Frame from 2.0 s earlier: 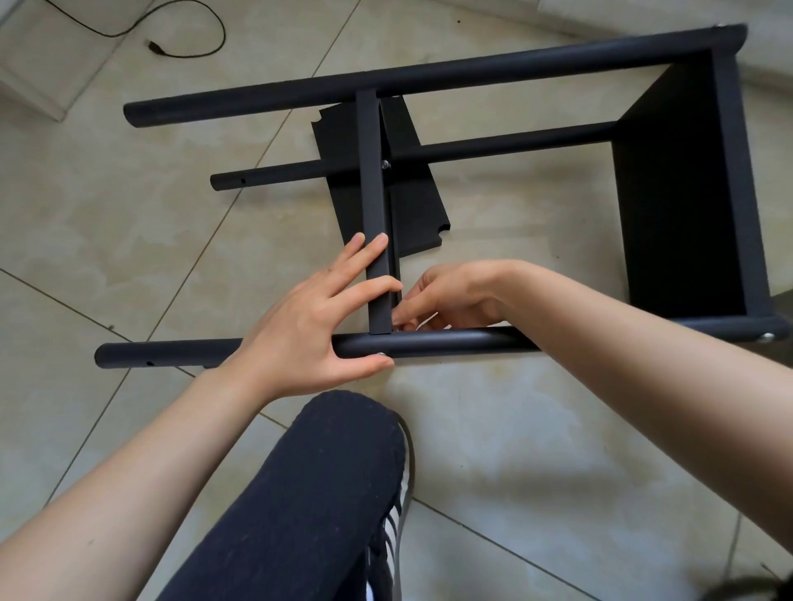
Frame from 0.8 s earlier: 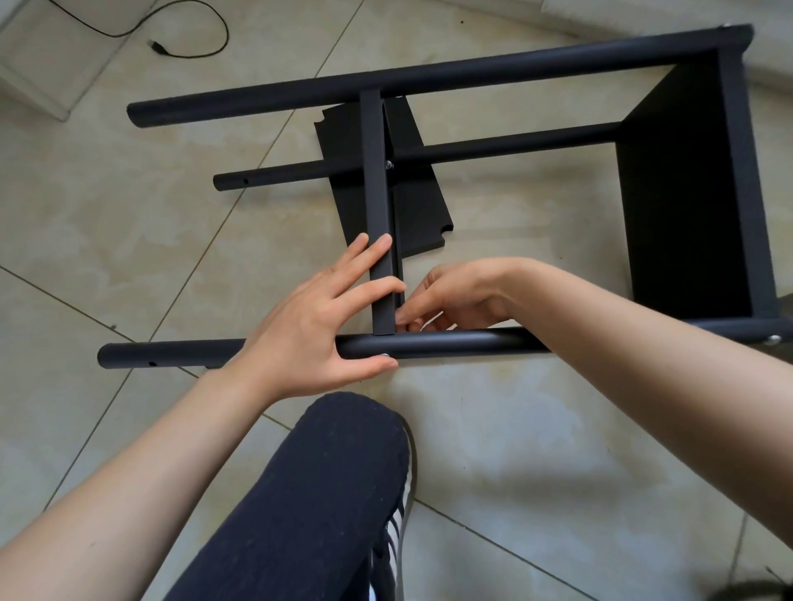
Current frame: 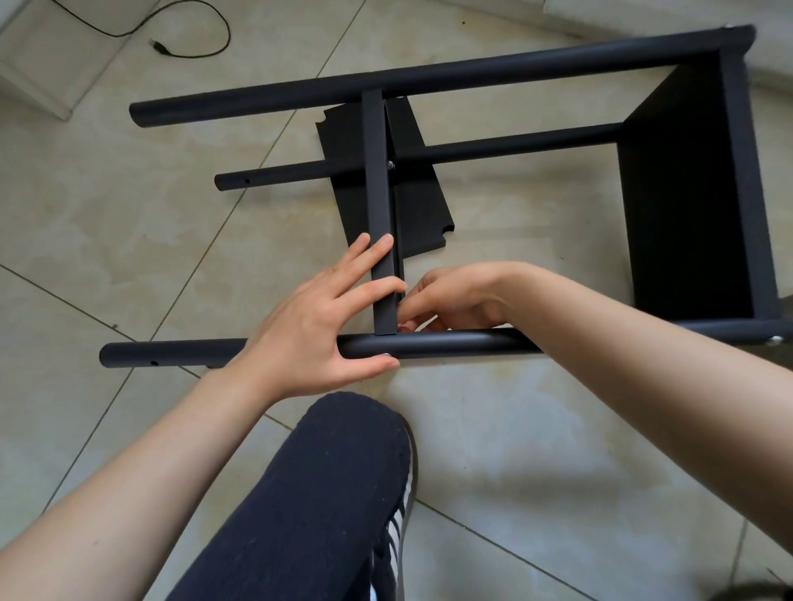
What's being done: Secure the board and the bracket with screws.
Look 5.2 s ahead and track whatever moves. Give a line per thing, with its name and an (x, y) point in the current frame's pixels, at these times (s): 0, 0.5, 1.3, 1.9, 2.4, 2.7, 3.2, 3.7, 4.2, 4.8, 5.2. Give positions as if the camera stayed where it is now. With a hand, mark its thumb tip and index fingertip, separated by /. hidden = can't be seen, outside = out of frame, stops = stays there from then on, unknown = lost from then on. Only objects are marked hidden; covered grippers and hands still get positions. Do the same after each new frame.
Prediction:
black metal shelf rack: (392, 229) (392, 230) (381, 228) (385, 227) (399, 210) (451, 114) hidden hidden hidden hidden hidden
left hand: (399, 356)/(406, 285) (399, 356)/(405, 283) (335, 347)/(333, 311) (298, 333)/(293, 342) (289, 281)/(224, 263) (281, 92)/(133, 4) unknown
right hand: (395, 326)/(407, 333) (391, 323)/(391, 328) (400, 326)/(391, 321) (421, 339)/(412, 317) (440, 308)/(424, 278) (493, 253)/(481, 224) outside unknown

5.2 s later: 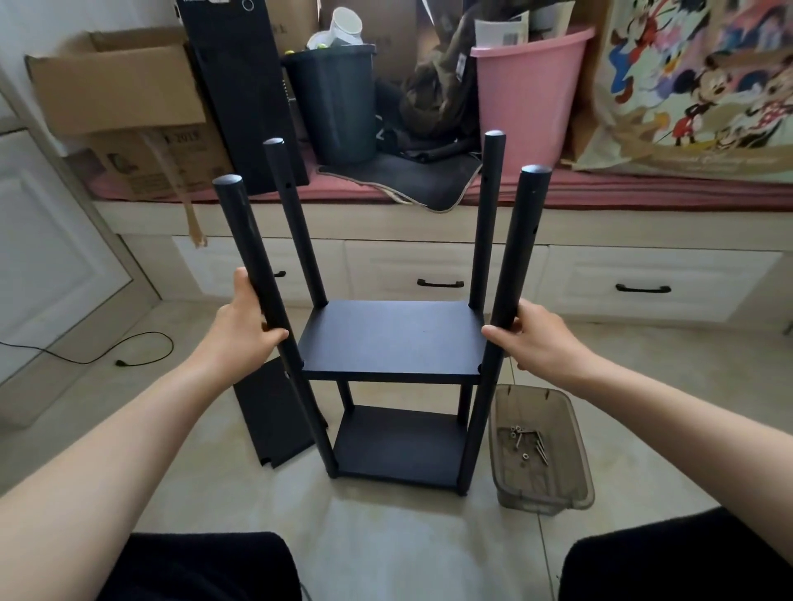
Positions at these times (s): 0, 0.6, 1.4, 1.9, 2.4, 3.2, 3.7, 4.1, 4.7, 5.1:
long silver screw: hidden hidden hidden hidden hidden hidden hidden hidden (510, 380) (520, 402)
left hand: (282, 327)/(263, 284) (408, 370)/(406, 361) (422, 386)/(479, 340) (484, 417)/(482, 345) (492, 392)/(477, 336) (489, 393)/(472, 355) (488, 393)/(471, 357) (489, 390)/(471, 354) (492, 392)/(478, 345) (494, 392)/(480, 343)
right hand: (483, 323)/(487, 319) (490, 346)/(500, 349) (497, 352)/(504, 352) (485, 354)/(494, 351) (490, 345)/(488, 335) (532, 443)/(538, 452) (521, 450)/(516, 447) (527, 448)/(514, 443) (514, 385)/(516, 376) (527, 407)/(523, 420)

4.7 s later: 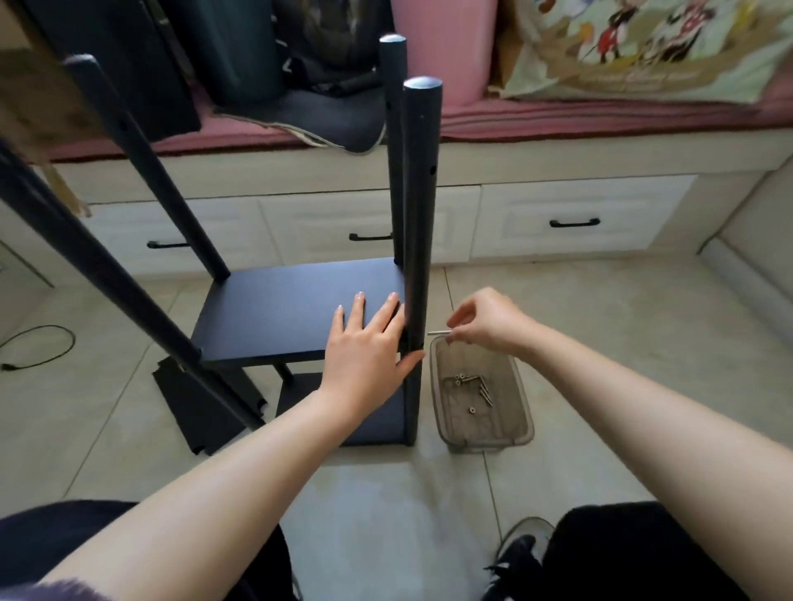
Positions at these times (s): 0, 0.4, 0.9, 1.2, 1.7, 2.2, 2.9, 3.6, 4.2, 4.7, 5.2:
long silver screw: (440, 332) (446, 356) (435, 350) (432, 354) (430, 350) (425, 355) stops
left hand: (420, 348)/(403, 299) (422, 347)/(405, 297) (421, 349)/(404, 301) (421, 347)/(403, 299) (423, 348)/(404, 297) (393, 356)/(398, 363) (403, 334)/(405, 335) (403, 336)/(408, 338) stops
right hand: (444, 337)/(446, 327) (453, 360)/(450, 375) (441, 355)/(443, 369) (439, 363)/(442, 375) (434, 355)/(434, 364) (428, 352)/(428, 365) (425, 349)/(428, 360) (425, 346)/(427, 358) (424, 345)/(430, 353) (421, 350)/(425, 358) (423, 364)/(434, 354)

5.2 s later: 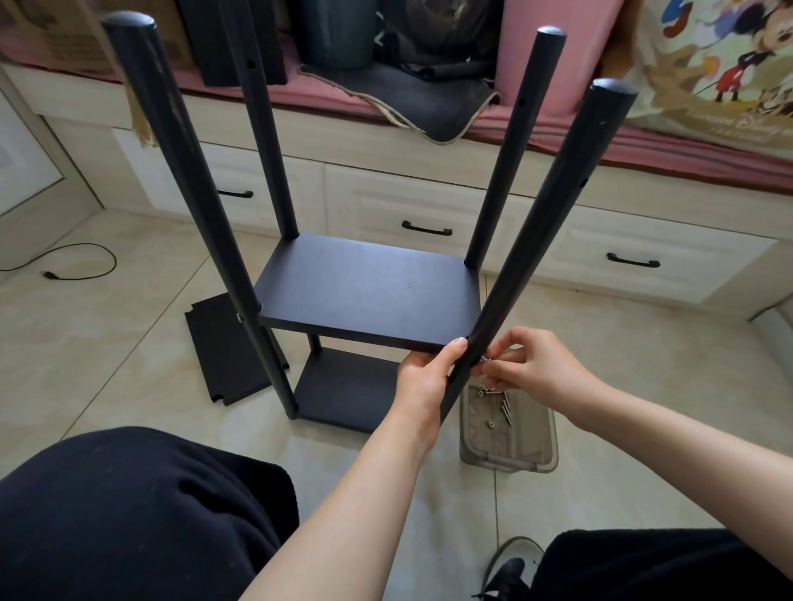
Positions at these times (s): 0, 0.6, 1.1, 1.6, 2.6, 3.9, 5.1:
black metal shelf rack: (369, 289) (370, 289) (369, 288) (369, 288) (366, 288) (377, 291) (404, 296)
small silver nut: (489, 424) (489, 424) (489, 424) (489, 424) (489, 424) (489, 424) (479, 410)
left hand: (464, 340)/(470, 344) (468, 342)/(471, 346) (463, 339)/(467, 345) (459, 341)/(464, 345) (488, 371)/(459, 320) (475, 354)/(444, 326) (474, 353)/(446, 327)
right hand: (480, 371)/(493, 362) (489, 369)/(489, 365) (484, 365)/(485, 372) (482, 360)/(482, 365) (478, 328)/(473, 313) (530, 389)/(525, 393) (480, 414)/(473, 407)

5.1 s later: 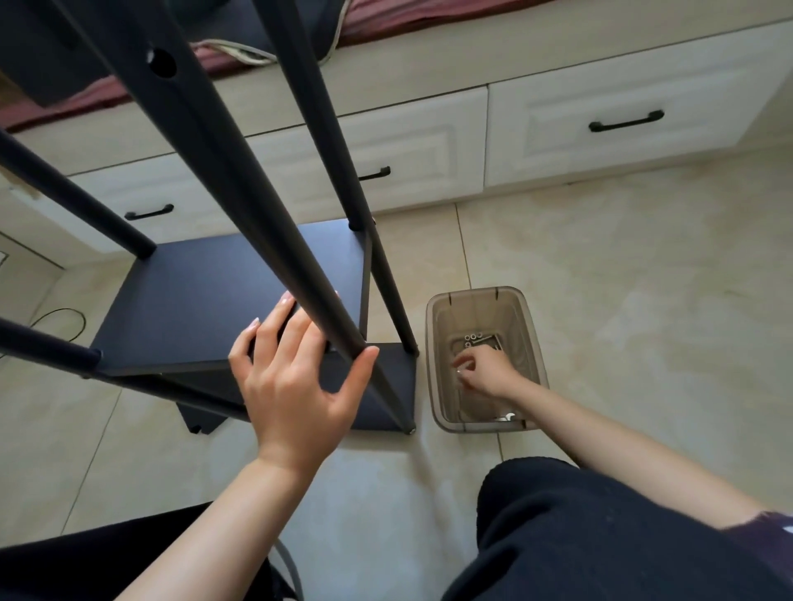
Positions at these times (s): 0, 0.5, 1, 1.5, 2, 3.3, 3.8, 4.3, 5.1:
black metal shelf rack: (242, 297) (223, 299) (218, 299) (113, 270) outside (89, 380) (84, 396) (75, 401) (92, 401)
small silver nut: (458, 369) (414, 349) (378, 336) (268, 283) (169, 288) (172, 322) (167, 360) (168, 363) (159, 409)
left hand: (362, 338)/(331, 311) (374, 349)/(335, 281) (366, 350)/(346, 267) (194, 268)/(191, 198) outside (69, 386)/(79, 360) (63, 427)/(110, 414) (86, 421)/(1, 450) (88, 465)/(99, 397)
right hand: (461, 374)/(453, 367) (417, 344)/(411, 344) (363, 336)/(361, 341) (265, 278)/(264, 289) (158, 289)/(161, 295) (162, 320)/(173, 320) (156, 357)/(168, 356) (157, 362)/(170, 361) (151, 407)/(155, 411)

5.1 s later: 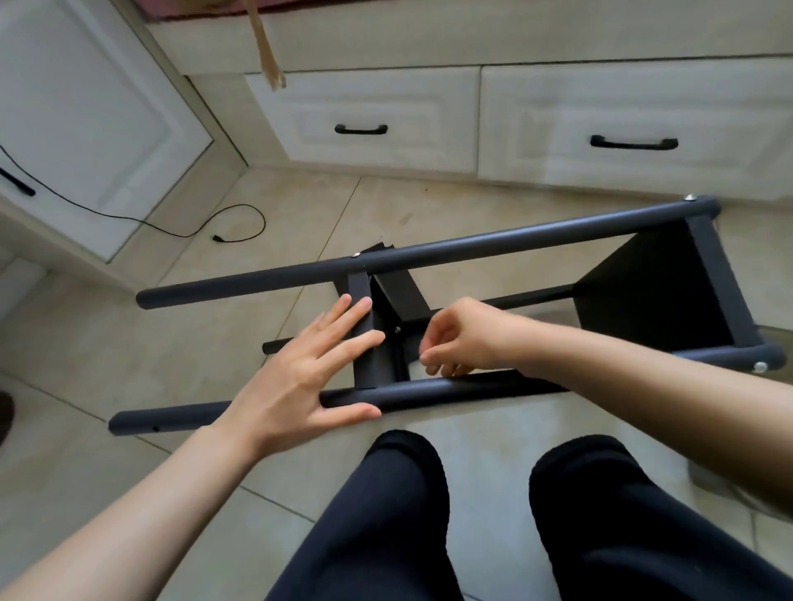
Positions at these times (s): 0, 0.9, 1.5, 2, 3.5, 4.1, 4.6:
right hand: (419, 356)/(424, 361) (373, 383)/(375, 390) (376, 385)/(378, 391) (373, 385)/(390, 393) (371, 382)/(379, 392) stops

